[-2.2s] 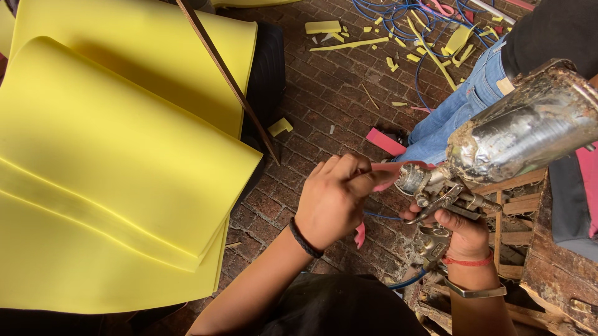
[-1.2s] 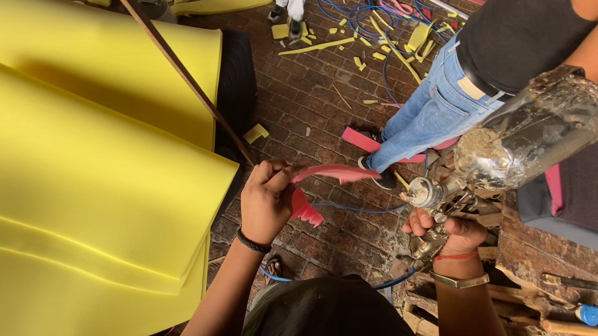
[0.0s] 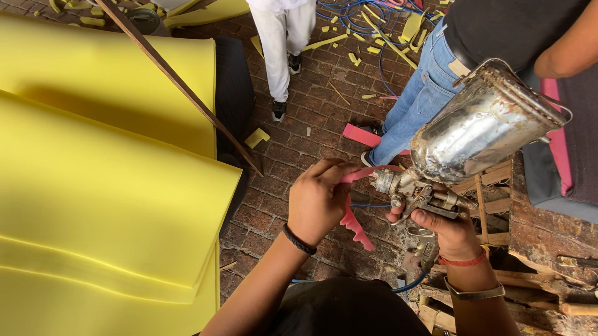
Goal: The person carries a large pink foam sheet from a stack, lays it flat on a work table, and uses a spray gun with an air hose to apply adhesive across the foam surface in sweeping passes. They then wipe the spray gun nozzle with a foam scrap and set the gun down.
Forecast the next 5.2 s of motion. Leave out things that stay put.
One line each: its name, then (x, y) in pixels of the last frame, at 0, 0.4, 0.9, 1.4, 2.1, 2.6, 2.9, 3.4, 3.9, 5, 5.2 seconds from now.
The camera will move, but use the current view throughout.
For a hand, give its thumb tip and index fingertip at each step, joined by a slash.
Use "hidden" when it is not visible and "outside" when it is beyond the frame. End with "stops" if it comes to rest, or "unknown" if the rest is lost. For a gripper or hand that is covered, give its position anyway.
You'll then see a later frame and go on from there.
metal spray gun with blue hose: (448, 161) (448, 159) (443, 164) (443, 168) (515, 216) outside outside outside outside outside outside
torn pink foam scrap: (352, 191) (358, 206) (367, 212) (364, 199) (383, 210) (429, 246) (449, 258) (436, 289) (449, 272) (393, 281) (404, 283)
left hand: (348, 185)/(356, 165) (360, 186)/(363, 170) (362, 188)/(369, 175) (367, 189)/(364, 186) (380, 203)/(380, 198) (428, 235)/(429, 229) (451, 247)/(451, 231) (470, 257)/(453, 246) (473, 261)/(462, 239) (426, 224)/(417, 231) (426, 218)/(414, 230)
right hand: (415, 212)/(406, 188) (416, 211)/(407, 188) (414, 215)/(404, 195) (415, 219)/(405, 200) (476, 267)/(457, 246) (521, 305)/(535, 290) outside outside outside outside outside

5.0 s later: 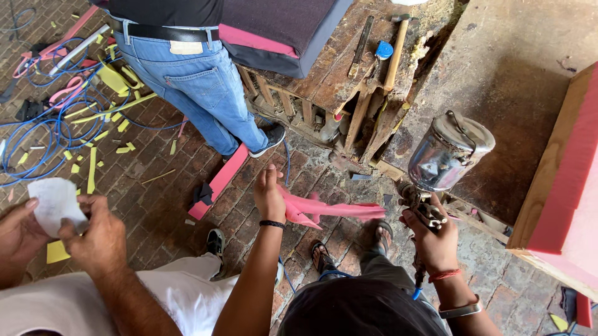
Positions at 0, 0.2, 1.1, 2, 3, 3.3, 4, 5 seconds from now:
metal spray gun with blue hose: (437, 171) (444, 168) (464, 151) (438, 128) (446, 133) (444, 127) (559, 15) (437, 37)
torn pink foam scrap: (316, 208) (320, 198) (341, 198) (299, 189) (243, 328) hidden hidden hidden
left hand: (269, 165)/(278, 171) (264, 162)/(276, 172) (279, 181)/(279, 179) (281, 184)/(269, 170) (276, 258)/(269, 260) outside (367, 206)/(365, 196) (330, 159)/(328, 157)
right hand: (409, 213)/(428, 189) (413, 206)/(422, 183) (429, 196)/(430, 174) (414, 177)/(421, 154) (418, 178)/(422, 159) (417, 176)/(427, 149) (470, 76)/(502, 51) (406, 80)/(432, 71)

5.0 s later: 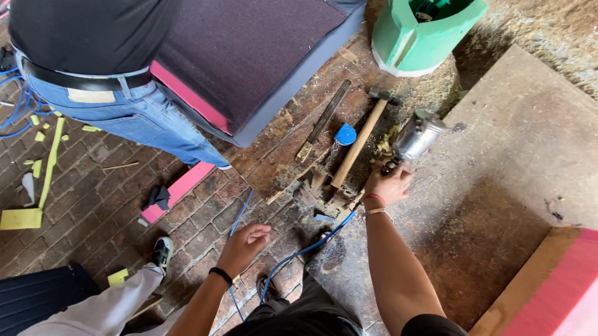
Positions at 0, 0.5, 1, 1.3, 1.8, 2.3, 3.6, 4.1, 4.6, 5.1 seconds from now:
metal spray gun with blue hose: (411, 145) (404, 158) stops
left hand: (267, 238)/(268, 230) (270, 236)/(273, 227) (284, 258)/(296, 247) (317, 335)/outside outside outside outside outside outside outside
right hand: (380, 158)/(411, 157) (353, 201)/(362, 193) (345, 278)/(340, 261) outside/(320, 334) outside outside outside outside outside outside

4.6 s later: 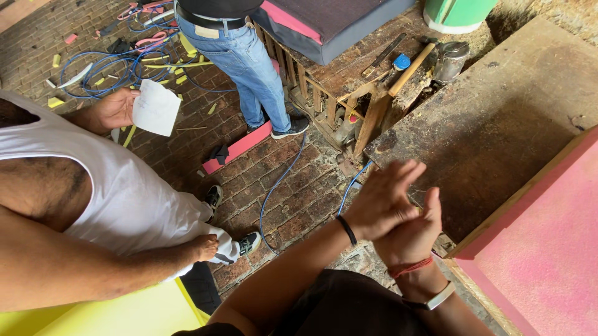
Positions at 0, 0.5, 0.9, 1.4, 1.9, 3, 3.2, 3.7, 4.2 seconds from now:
left hand: (415, 213)/(416, 165) (426, 235)/(429, 191) (440, 246)/(439, 205) (493, 293)/(451, 278) (464, 240)/(458, 208) (457, 257)/(425, 254) (459, 255)/(426, 253) (419, 210)/(410, 205) (354, 172)/(344, 145)
right hand: (439, 187)/(385, 167) (452, 197)/(401, 174) (486, 252)/(426, 211) (503, 261)/(439, 231) (514, 251)/(435, 209) (463, 226)/(393, 211) (462, 224)/(397, 211) (465, 211)/(408, 196) (488, 219)/(467, 197)

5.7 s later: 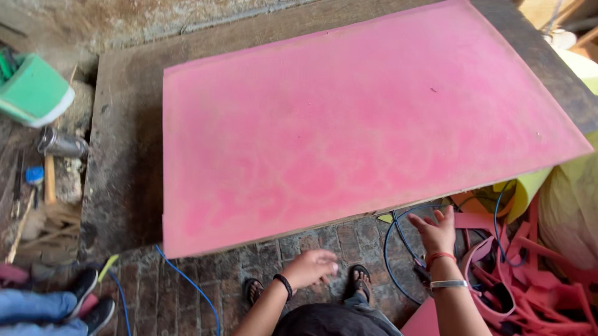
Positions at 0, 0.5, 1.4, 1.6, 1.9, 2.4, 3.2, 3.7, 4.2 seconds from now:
large pink foam-covered wooden panel: (360, 131) (337, 123) (309, 72) (303, 68) stops
left hand: (332, 266)/(330, 258) (287, 229)/(287, 213) (275, 173)/(273, 164) (272, 178)/(268, 172) (266, 186)/(266, 179) (223, 233)/(217, 226) outside outside outside
right hand: (407, 217)/(447, 203) (358, 205)/(404, 187) (344, 159)/(357, 150) (349, 168)/(378, 154) (327, 186)/(323, 174) (259, 160)/(245, 135) (205, 292)/(181, 289) (207, 316)/(180, 319) (231, 287)/(205, 283)

